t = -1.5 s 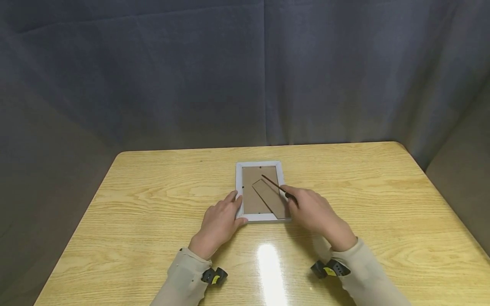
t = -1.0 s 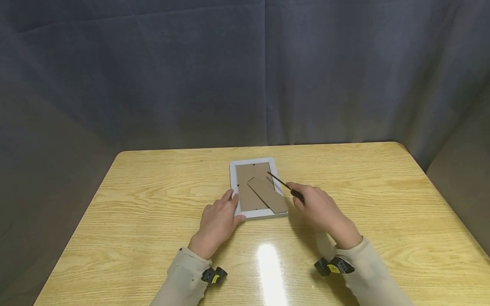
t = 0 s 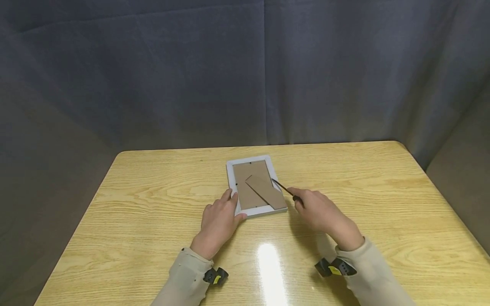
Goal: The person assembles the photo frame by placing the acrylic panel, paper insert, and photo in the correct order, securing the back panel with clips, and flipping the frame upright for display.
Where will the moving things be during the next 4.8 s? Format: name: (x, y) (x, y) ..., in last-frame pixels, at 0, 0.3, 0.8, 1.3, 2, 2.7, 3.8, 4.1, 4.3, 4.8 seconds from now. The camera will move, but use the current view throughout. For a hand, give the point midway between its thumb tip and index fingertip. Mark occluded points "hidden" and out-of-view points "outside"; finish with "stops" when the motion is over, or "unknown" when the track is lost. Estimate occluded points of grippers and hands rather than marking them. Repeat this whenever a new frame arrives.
black and yellow screwdriver: (296, 198) (294, 199) (288, 201) (286, 200) (286, 201) (284, 201) (286, 202) (292, 200) (292, 201) (290, 210)
right hand: (289, 192) (287, 192) (284, 195) (284, 197) (283, 198) (282, 198) (282, 196) (286, 194) (285, 195) (281, 205)

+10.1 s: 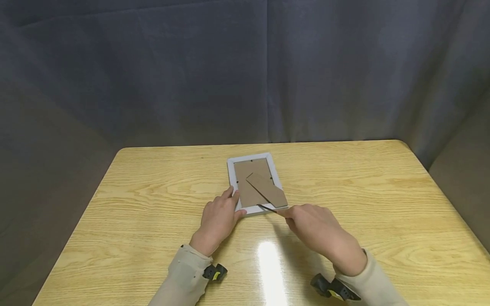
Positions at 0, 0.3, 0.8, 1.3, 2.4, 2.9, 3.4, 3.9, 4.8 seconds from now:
right hand: (281, 210) (281, 211) (281, 211) (282, 212) (284, 216) (287, 219) (285, 218) (283, 213) (281, 209)

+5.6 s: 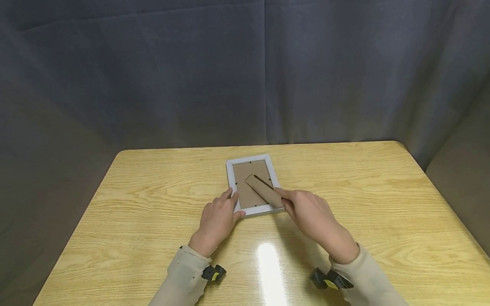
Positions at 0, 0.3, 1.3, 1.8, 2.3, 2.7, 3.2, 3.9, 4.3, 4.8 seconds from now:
black and yellow screwdriver: (285, 198) (287, 194) (305, 179) (314, 180) (319, 182) (322, 184) (323, 188) (322, 190) stops
right hand: (278, 192) (282, 187) (298, 174) (307, 176) (313, 178) (317, 185) (319, 187) (320, 188) (318, 188) (312, 179)

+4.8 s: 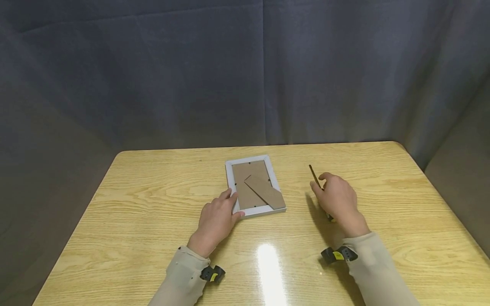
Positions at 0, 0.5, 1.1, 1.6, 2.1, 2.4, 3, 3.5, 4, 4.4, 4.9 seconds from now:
light gray photo frame: (253, 184) (253, 184) (253, 184) (255, 182) (256, 178) (256, 177) (256, 177) (262, 174) (267, 167) (278, 167) (277, 175)
left hand: (242, 200) (239, 199) (238, 201) (241, 193) (240, 184) (239, 183) (240, 181) (243, 182) (255, 183) (268, 191) (279, 203)
right hand: (312, 180) (282, 189) (276, 198) (277, 197) (275, 197) (274, 197) (273, 199) (269, 186) (274, 177) (278, 170) (279, 171)

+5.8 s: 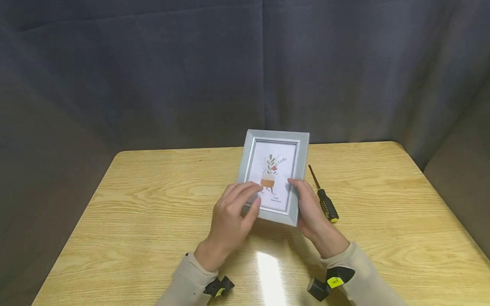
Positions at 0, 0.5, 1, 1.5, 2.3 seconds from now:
light gray photo frame: (273, 176) (266, 179) (265, 179) (257, 175) (258, 177)
left hand: (261, 191) (240, 175) (239, 175) (233, 173) (230, 174)

